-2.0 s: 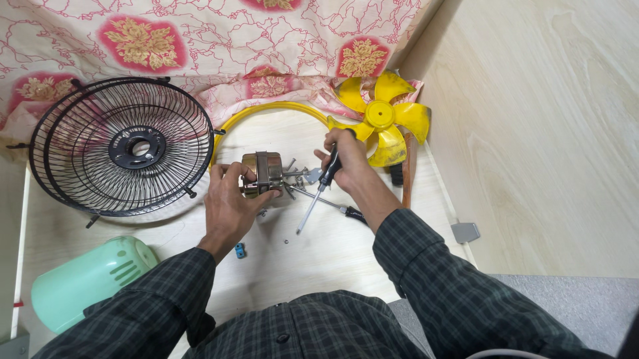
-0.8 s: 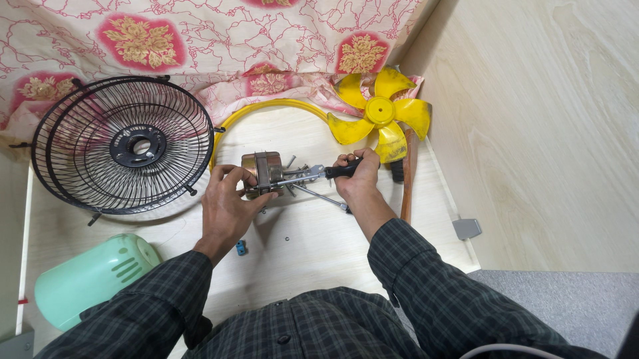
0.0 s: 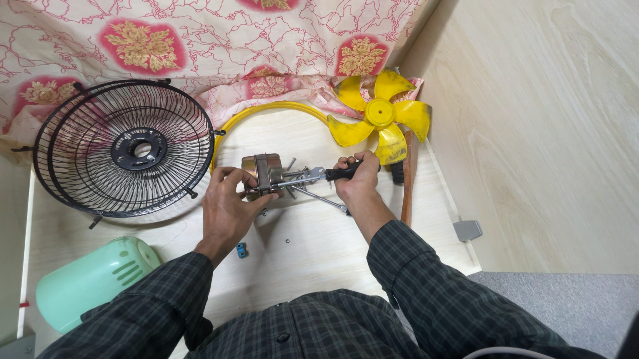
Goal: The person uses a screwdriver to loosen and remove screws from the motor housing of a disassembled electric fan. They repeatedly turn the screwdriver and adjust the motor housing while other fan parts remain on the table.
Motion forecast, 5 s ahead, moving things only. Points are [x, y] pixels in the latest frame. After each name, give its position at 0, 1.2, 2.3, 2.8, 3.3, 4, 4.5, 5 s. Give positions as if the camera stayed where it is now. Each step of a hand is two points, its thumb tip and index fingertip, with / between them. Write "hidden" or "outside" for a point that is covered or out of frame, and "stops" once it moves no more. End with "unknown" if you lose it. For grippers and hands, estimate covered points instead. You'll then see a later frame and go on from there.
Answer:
black-handled screwdriver: [321, 176] [324, 179] [323, 176] [323, 176] [321, 167] [321, 171] [340, 159] [289, 175]
left hand: [276, 197]/[256, 187] [258, 203]/[257, 191] [257, 198]/[256, 188] [256, 196]/[255, 188] [256, 196]/[256, 190] [254, 194]/[252, 187] [255, 198]/[251, 191] [258, 198]/[258, 188]
right hand: [358, 154]/[358, 159] [367, 146]/[357, 163] [368, 145]/[357, 162] [363, 146]/[355, 163] [349, 146]/[354, 142] [349, 153]/[354, 149] [336, 112]/[340, 105] [270, 186]/[280, 184]

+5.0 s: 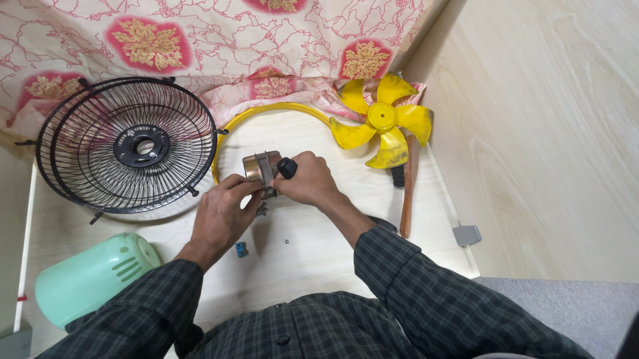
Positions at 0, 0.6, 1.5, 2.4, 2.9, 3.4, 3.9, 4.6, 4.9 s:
left hand: [261, 196]/[261, 187] [257, 199]/[259, 192] [260, 197]/[261, 189] [259, 191]/[259, 186] [257, 184]/[260, 174] [260, 187]/[260, 179] [258, 186]/[261, 176] [262, 190]/[264, 179] [263, 190]/[264, 179]

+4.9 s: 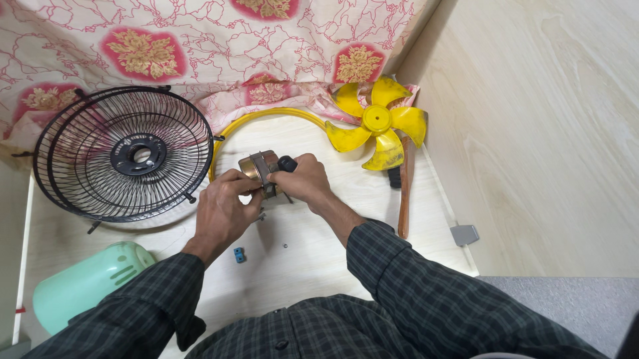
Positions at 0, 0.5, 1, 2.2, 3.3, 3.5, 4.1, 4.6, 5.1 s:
black-handled screwdriver: [293, 172] [292, 172] [300, 185] [323, 171] [323, 165] [323, 163] [321, 164] [322, 170] [322, 172]
right hand: [270, 178]/[283, 182] [268, 175]/[280, 182] [267, 175]/[276, 180] [354, 152]/[351, 155] [354, 141]/[354, 145] [353, 138]/[354, 142] [359, 146]/[361, 141] [348, 146]/[356, 152] [342, 154]/[355, 163]

